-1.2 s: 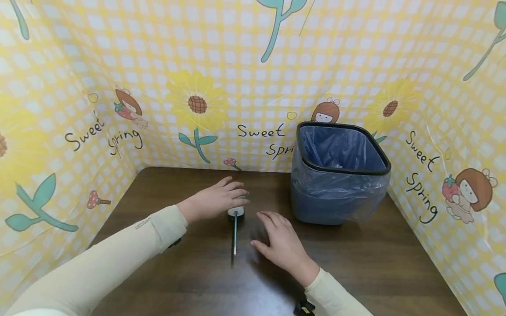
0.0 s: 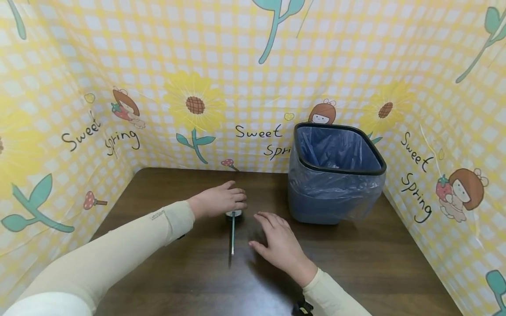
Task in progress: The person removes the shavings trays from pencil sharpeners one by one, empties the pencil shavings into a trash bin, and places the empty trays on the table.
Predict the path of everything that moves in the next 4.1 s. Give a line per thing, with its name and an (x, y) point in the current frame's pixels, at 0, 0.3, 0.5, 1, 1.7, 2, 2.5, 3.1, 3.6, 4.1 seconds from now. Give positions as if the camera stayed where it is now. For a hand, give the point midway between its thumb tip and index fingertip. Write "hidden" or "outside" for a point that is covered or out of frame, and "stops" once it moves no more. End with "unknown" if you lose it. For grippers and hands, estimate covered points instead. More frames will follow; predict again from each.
left hand: (228, 205) (228, 204) (228, 206) (228, 205) (221, 203) (220, 203) (217, 204) (219, 205) (219, 209) (220, 210)

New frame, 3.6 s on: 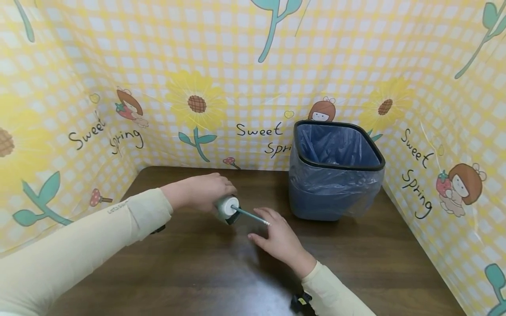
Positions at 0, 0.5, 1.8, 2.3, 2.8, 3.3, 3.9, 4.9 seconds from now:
mint green pencil sharpener with pencil: (227, 207) (228, 208) (235, 211) (236, 211) (235, 214) (233, 216) (233, 216) (229, 215)
clear plastic shavings tray: (232, 218) (234, 219) (242, 222) stops
left hand: (220, 205) (221, 206) (229, 208) (229, 209) (228, 211) (225, 214) (224, 216) (221, 212)
right hand: (243, 221) (239, 220) (233, 215) (233, 215) (233, 218) stops

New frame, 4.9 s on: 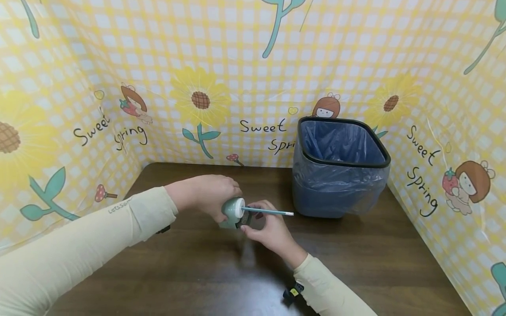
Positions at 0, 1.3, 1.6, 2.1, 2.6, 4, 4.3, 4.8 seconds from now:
mint green pencil sharpener with pencil: (232, 212) (230, 212) (230, 211) (227, 210) (225, 208) stops
left hand: (225, 209) (224, 208) (223, 208) (221, 207) (219, 204) stops

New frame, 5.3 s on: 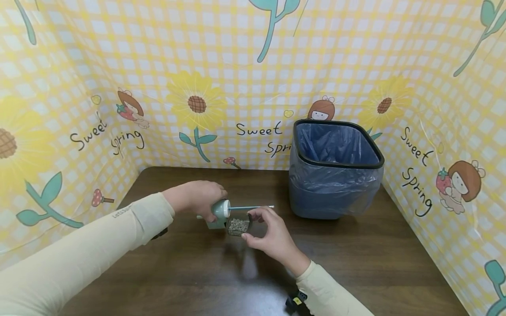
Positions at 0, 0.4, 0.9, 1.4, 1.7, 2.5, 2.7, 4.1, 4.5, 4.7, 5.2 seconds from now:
mint green pencil sharpener with pencil: (219, 212) (218, 214) (218, 219) (220, 222) (219, 223) (219, 225) (220, 225) stops
left hand: (212, 209) (211, 211) (212, 217) (214, 220) (213, 221) (212, 224) (213, 224) (213, 228) stops

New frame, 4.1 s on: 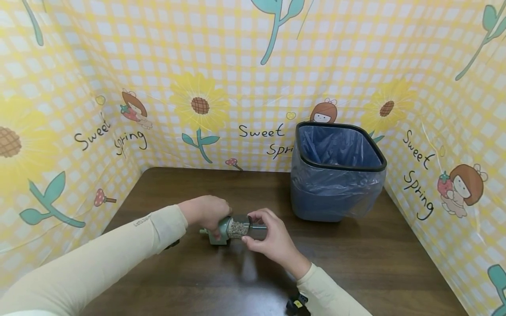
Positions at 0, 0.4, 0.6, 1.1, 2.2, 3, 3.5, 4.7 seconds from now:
clear plastic shavings tray: (239, 228) (239, 228) (241, 228) (244, 226) (255, 218) (262, 212) (266, 205) (272, 192)
right hand: (238, 226) (238, 226) (240, 225) (243, 225) (254, 217) (261, 211) (265, 205) (271, 192)

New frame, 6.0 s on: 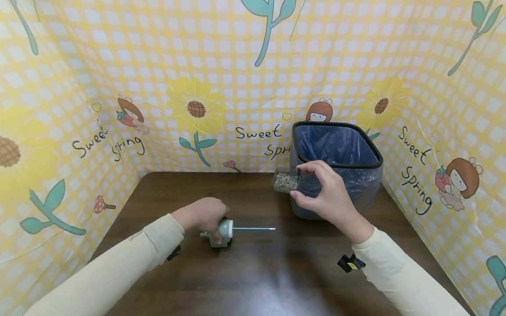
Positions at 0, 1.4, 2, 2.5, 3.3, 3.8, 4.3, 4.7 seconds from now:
clear plastic shavings tray: (286, 181) (300, 167) (307, 161) (310, 157) (316, 150) (317, 146) (320, 143) (322, 138)
right hand: (287, 181) (299, 167) (306, 162) (310, 157) (315, 150) (315, 146) (317, 144) (320, 139)

